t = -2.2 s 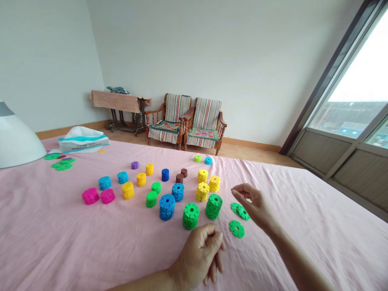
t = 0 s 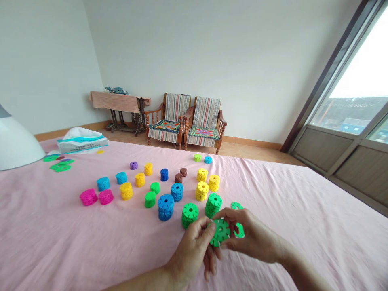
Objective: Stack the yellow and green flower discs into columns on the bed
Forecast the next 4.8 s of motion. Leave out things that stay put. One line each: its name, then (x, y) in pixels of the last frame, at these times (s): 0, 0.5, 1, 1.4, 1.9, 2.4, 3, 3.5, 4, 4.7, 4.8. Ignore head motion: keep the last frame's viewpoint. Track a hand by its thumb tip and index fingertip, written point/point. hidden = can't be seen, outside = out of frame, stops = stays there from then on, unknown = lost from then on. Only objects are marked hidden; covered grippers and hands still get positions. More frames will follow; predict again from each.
green flower disc: (221, 230) (225, 214) (195, 207) (217, 184) (196, 204) (225, 186) (191, 210) (192, 210) (192, 210) hidden hidden
green flower disc: (218, 238) (216, 238) (223, 276) (211, 282) (169, 213) (171, 212) (168, 205) (169, 207) (182, 202) (196, 209) (196, 209)
left hand: (218, 221)/(217, 232) (218, 222)/(217, 235) (227, 266)/(220, 274) (217, 266)/(208, 277) (172, 201)/(172, 213) (177, 206)/(178, 208) (173, 204)/(175, 192) (182, 208)/(176, 195) (192, 206)/(186, 189) (200, 214)/(199, 201) (199, 213)/(198, 200)
right hand: (221, 246)/(213, 224) (222, 221)/(219, 211) (193, 216)/(192, 199) (214, 190)/(215, 179) (191, 210)/(194, 196) (218, 191)/(223, 182) (188, 216)/(190, 203) (217, 193)/(217, 188) (251, 188)/(246, 192) (246, 193)/(242, 199) (245, 193)/(242, 199)

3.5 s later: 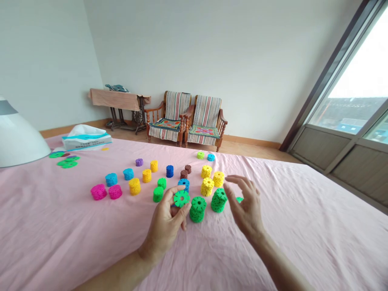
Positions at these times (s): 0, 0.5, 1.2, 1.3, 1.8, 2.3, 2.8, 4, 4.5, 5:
green flower disc: (181, 199) (193, 192) (202, 201) stops
left hand: (192, 201)/(185, 189) (202, 199)/(195, 183) (208, 207)/(206, 195) (207, 206)/(205, 194) (206, 206)/(202, 194) (206, 207)/(204, 193) (205, 203)/(202, 187) (204, 201)/(202, 188) (197, 198)/(196, 186) (206, 207)/(205, 211)
right hand: (225, 187)/(224, 183) (255, 183)/(250, 187) (249, 188)/(246, 194) (249, 188)/(245, 194) (247, 189)/(244, 194) (248, 189)/(244, 195) (239, 201)/(231, 205) (235, 199)/(225, 198) (249, 227)/(241, 216) (240, 223)/(244, 222)

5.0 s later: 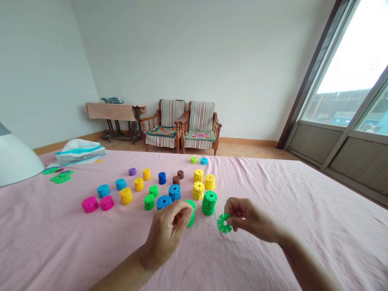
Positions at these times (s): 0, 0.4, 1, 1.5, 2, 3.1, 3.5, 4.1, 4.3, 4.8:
green flower disc: (225, 223) (200, 221) (196, 203) (187, 206) (185, 206) (185, 206) (185, 206) (185, 206) (185, 206) hidden
green flower disc: (233, 203) (233, 203) (233, 203) (233, 203) (232, 204) (190, 210) (185, 236) (187, 242) (183, 243) (186, 210)
left hand: (191, 211)/(191, 215) (199, 214)/(193, 229) (167, 193)/(173, 198) (166, 194)/(173, 201) (167, 194)/(174, 201) (188, 205)/(183, 220) (176, 194)/(178, 206) (171, 193)/(174, 204) (178, 197)/(178, 209) (185, 200)/(181, 213)
right hand: (228, 224)/(231, 223) (202, 231)/(198, 214) (196, 210)/(197, 197) (187, 213)/(189, 200) (230, 200)/(230, 193) (189, 220)/(188, 205) (200, 201)/(197, 205) (190, 250)/(193, 240) (192, 246)/(194, 243) (187, 221)/(185, 202)

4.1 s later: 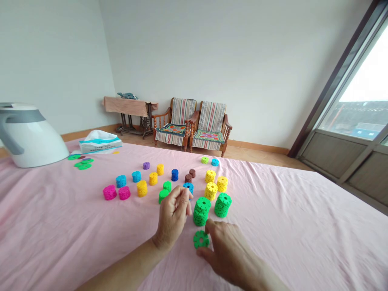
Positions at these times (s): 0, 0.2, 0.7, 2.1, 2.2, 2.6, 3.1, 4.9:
green flower disc: (201, 240) (198, 240) (203, 208) (202, 200) (202, 200) (201, 201) (200, 202) (198, 208)
left hand: (189, 190)/(191, 201) (196, 195)/(195, 206) (203, 198)/(197, 211) (190, 216)/(193, 232) (190, 218)/(193, 233) (190, 219)/(196, 232) (189, 219)/(197, 231) (195, 233)/(210, 235)
right hand: (203, 249)/(206, 239) (206, 245)/(208, 242) (204, 219)/(202, 201) (211, 190)/(205, 188) (209, 191)/(204, 190) (203, 202)/(203, 200) (204, 207)/(203, 203) (190, 193)/(203, 210)

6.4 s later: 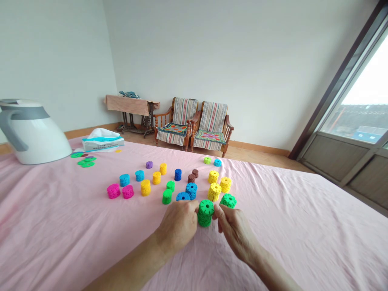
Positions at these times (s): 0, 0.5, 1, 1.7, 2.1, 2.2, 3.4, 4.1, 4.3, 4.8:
green flower disc: (206, 207) (206, 206) (207, 205) (207, 205) (207, 205) (207, 205) (203, 204) (205, 195) (204, 187) (204, 187)
left hand: (190, 212)/(198, 220) (191, 215)/(197, 224) (190, 206)/(200, 211) (201, 203)/(210, 199) (207, 203)/(213, 198) (211, 205)/(217, 198) (208, 213)/(217, 201) (211, 195)/(216, 183) (211, 200)/(213, 199) (206, 219)/(210, 214)
right hand: (218, 207)/(216, 227) (217, 207)/(219, 228) (230, 200)/(227, 219) (230, 201)/(226, 221) (229, 203)/(228, 223) (232, 201)/(229, 221) stops

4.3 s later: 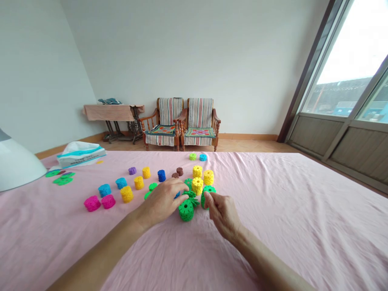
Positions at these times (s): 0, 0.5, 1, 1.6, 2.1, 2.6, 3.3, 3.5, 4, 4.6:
green flower disc: (186, 207) (186, 208) (189, 199) (180, 187) (167, 187) (167, 188) (174, 194) (177, 195) (185, 204) (184, 199)
left hand: (188, 196)/(191, 195) (186, 215)/(190, 210) (189, 193)/(186, 205) (181, 187)/(178, 195) (171, 186)/(167, 191) (171, 188)/(169, 192) (177, 196)/(178, 200) (178, 198)/(182, 197) (188, 204)/(191, 208) (185, 200)/(184, 212)
right hand: (206, 194)/(206, 211) (205, 194)/(206, 212) (203, 195)/(202, 212) (204, 194)/(202, 211) (192, 214)/(188, 209) (190, 218)/(186, 204) (198, 196)/(202, 205) (199, 194)/(205, 206) (198, 202)/(200, 205) (195, 209)/(196, 205)

